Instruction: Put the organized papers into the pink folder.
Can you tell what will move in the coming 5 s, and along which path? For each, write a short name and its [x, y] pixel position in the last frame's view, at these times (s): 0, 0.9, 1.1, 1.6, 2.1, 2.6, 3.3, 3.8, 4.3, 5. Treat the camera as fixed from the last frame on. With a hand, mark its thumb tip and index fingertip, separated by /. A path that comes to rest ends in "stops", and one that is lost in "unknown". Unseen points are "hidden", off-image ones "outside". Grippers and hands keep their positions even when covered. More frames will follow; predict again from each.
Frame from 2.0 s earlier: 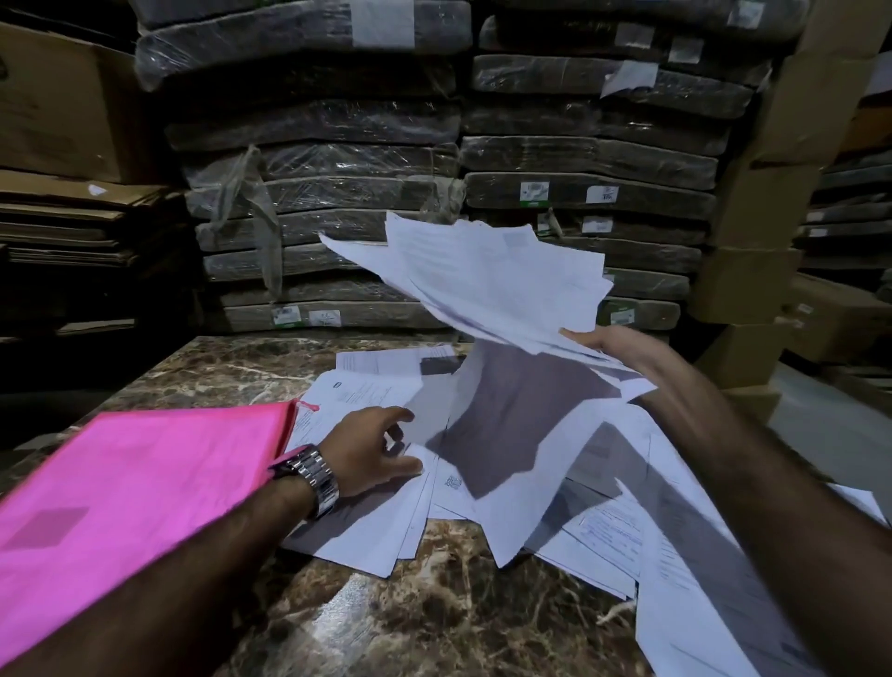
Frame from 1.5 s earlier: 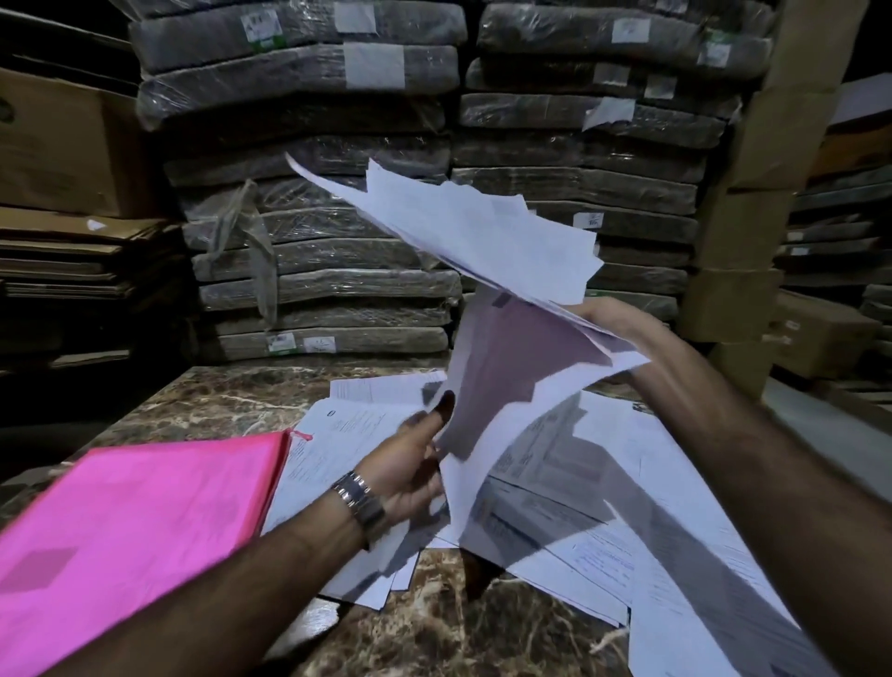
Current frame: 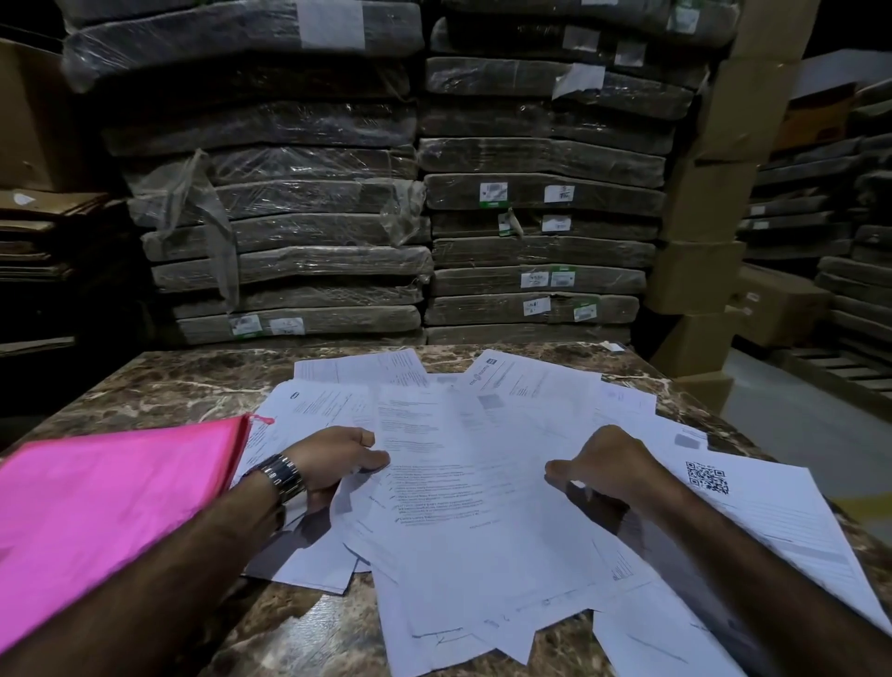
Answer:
stack of printed white papers: [467, 510] [439, 505] [437, 504] [455, 505] [447, 502] [436, 484] [483, 473] [435, 471] [430, 458] [518, 476]
left hand: [392, 456]/[379, 471] [382, 450]/[368, 435] [394, 450]/[366, 398] [398, 442]/[387, 434] [384, 449]/[370, 468] [367, 443]/[348, 464] [355, 441]/[329, 399] [370, 428]/[356, 405] [372, 399]/[329, 361] [398, 459]/[373, 425]
right hand: [549, 470]/[577, 485] [496, 499]/[523, 494] [495, 487]/[518, 493] [519, 472]/[547, 455] [504, 453]/[514, 445] [490, 454]/[483, 432] [530, 442]/[510, 407] [483, 451]/[490, 393] [477, 432]/[469, 397] [570, 444]/[559, 423]

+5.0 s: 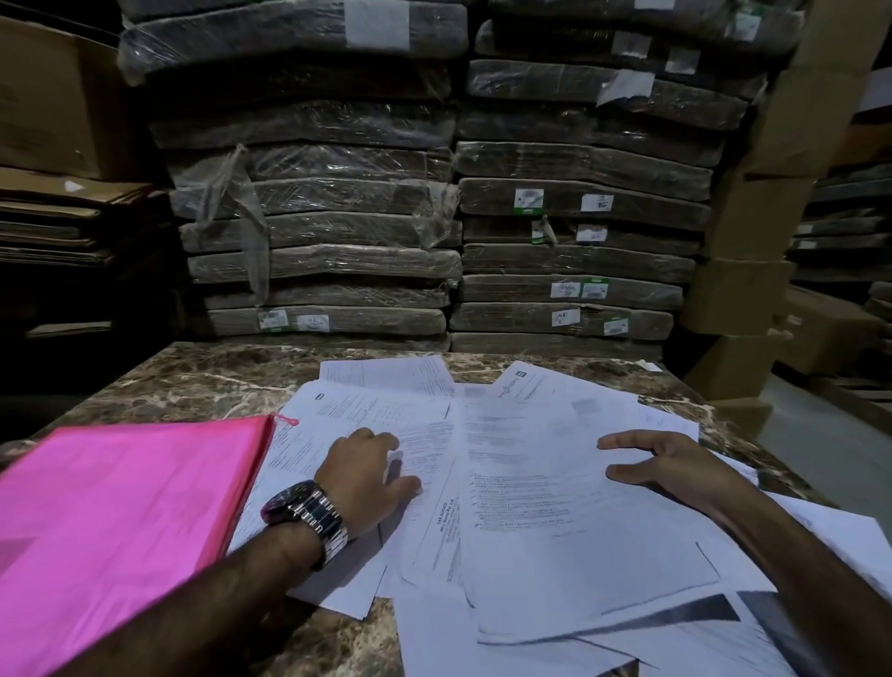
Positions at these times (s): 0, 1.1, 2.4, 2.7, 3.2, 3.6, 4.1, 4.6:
stack of printed white papers: [551, 503] [529, 510] [516, 514] [505, 526] [489, 526] [490, 518] [501, 520] [498, 521]
left hand: [424, 474]/[399, 435] [475, 513]/[435, 489] [448, 510]/[425, 524] [432, 526]/[408, 535] [440, 554]/[398, 535] [445, 545]/[421, 527] stops
right hand: [608, 472]/[596, 448] [583, 488]/[616, 473] [588, 496]/[588, 469] [582, 518]/[577, 495] [541, 500]/[564, 466] [540, 506]/[551, 484] [556, 498]/[568, 485] [552, 498]/[536, 466]

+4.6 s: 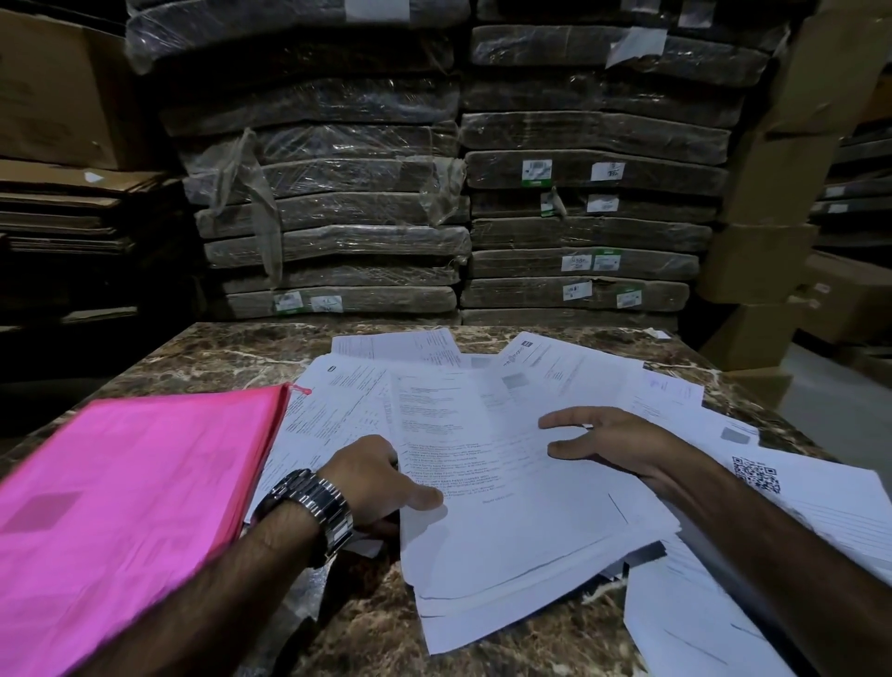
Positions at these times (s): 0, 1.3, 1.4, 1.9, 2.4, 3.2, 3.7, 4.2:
stack of printed white papers: [499, 475] [490, 332] [491, 333] [481, 350] [482, 360] [370, 428] [352, 440] [355, 438]
left hand: [442, 496]/[428, 485] [416, 340]/[428, 315] [420, 341]/[429, 315] [415, 352]/[423, 332] [424, 380]/[434, 355] [336, 397]/[312, 402] [279, 405]/[282, 400] [337, 397]/[299, 392]
right hand: [550, 453]/[536, 425] [556, 345]/[557, 304] [556, 341]/[556, 299] [542, 350]/[543, 327] [532, 387]/[528, 366] [412, 429]/[416, 412] [399, 431]/[406, 414] [395, 432]/[415, 405]

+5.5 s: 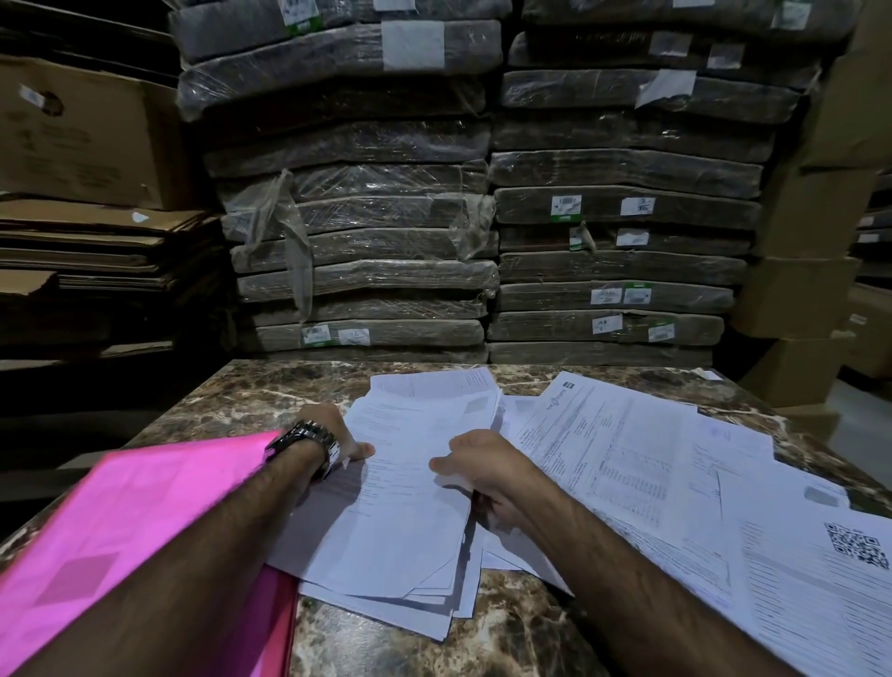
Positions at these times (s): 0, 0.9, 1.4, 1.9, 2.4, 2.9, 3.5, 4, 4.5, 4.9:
stack of printed white papers: [397, 489] [394, 489] [399, 485] [396, 486] [422, 438] [451, 459] [433, 476] [434, 491] [431, 431] [464, 374]
small pile of white forms: [390, 607] [400, 605] [406, 613] [398, 608] [430, 571] hidden hidden hidden hidden hidden
left hand: [376, 446]/[333, 442] [373, 445]/[333, 442] [371, 447]/[331, 443] [364, 455]/[325, 460] [372, 415]/[330, 380] [398, 432]/[396, 422] [364, 439]/[372, 417] [387, 467]/[390, 440] [385, 409]/[396, 379] [405, 374]/[411, 341]
right hand: [427, 469]/[440, 463] [438, 446]/[450, 459] [438, 462]/[436, 432] [426, 481]/[432, 463] [468, 435]/[460, 404] [504, 444]/[499, 420] [512, 459]/[510, 433] [502, 457]/[499, 428] [502, 421]/[499, 393] [524, 390]/[517, 367]

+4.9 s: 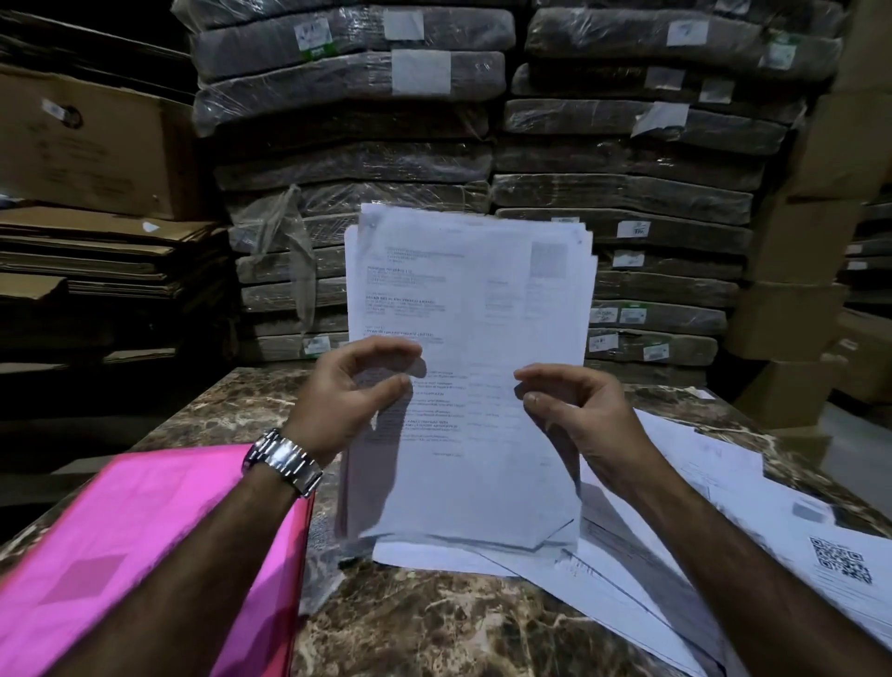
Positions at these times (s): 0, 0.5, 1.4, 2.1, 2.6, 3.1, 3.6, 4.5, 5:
stack of printed white papers: [467, 384] [484, 395] [477, 392] [482, 389] [481, 416] [463, 494] [457, 499] stops
pink zip folder: [164, 542] [164, 542] [164, 542] [164, 542] [164, 542] [164, 542] [164, 542] [174, 558] [189, 576]
left hand: [411, 383]/[418, 352] [422, 375]/[430, 351] [417, 383]/[424, 360] [428, 405]/[433, 387] [428, 411]/[432, 386] [423, 472]/[424, 463] [404, 465]/[388, 443] [317, 463]/[300, 463] [307, 473]/[327, 425]
right hand: [524, 401]/[518, 378] [544, 388]/[541, 365] [536, 412]/[523, 397] [529, 426]/[521, 410] [525, 429]/[526, 398] [510, 485]/[497, 466] [506, 501]/[496, 475] [505, 504]/[496, 477] [506, 494]/[492, 460]

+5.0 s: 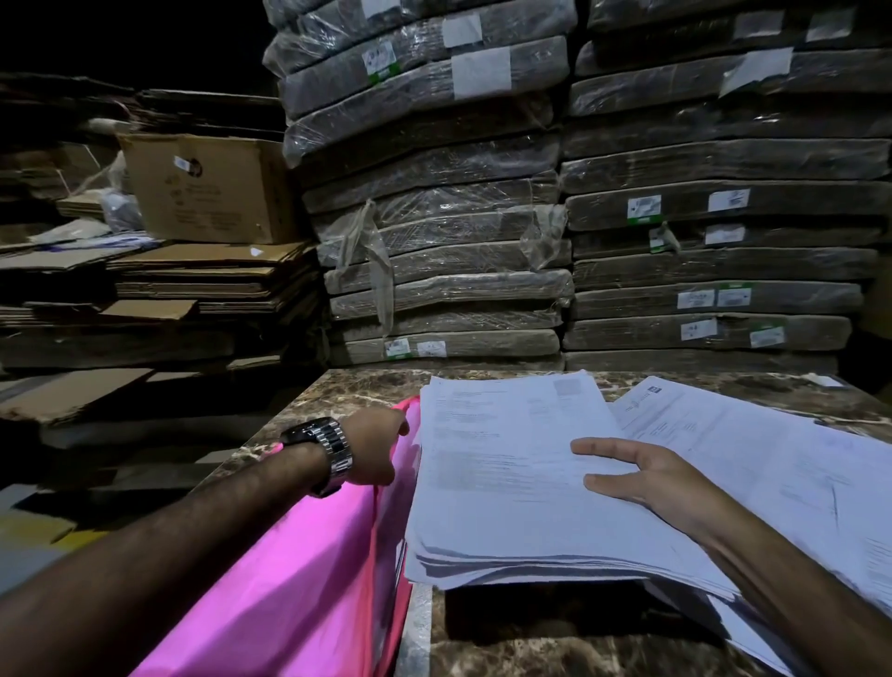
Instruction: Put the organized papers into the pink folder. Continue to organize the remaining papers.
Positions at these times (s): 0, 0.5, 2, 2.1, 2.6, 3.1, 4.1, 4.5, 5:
stack of printed white papers: [530, 482] [531, 507] [514, 507] [507, 509] [486, 512] [461, 528] [385, 572] [364, 574] hidden
pink zip folder: [300, 544] [306, 540] [324, 514] [324, 515] [325, 510] [319, 518] [295, 530] [273, 547] [277, 552]
left hand: [391, 460]/[407, 417] [391, 450]/[407, 410] [402, 558]/[413, 538] [397, 552]/[410, 499] [404, 546]/[397, 528] [418, 491]/[400, 510] [390, 480]/[364, 511] [354, 494]/[333, 522] [429, 496]/[409, 488]
right hand: [583, 482]/[567, 449] [585, 501]/[566, 469] [558, 508]/[547, 488] [554, 511]/[543, 489] [504, 508]/[496, 490] [453, 508]/[448, 496] [394, 524]/[376, 513] [355, 537]/[352, 519] [494, 483]/[455, 467]

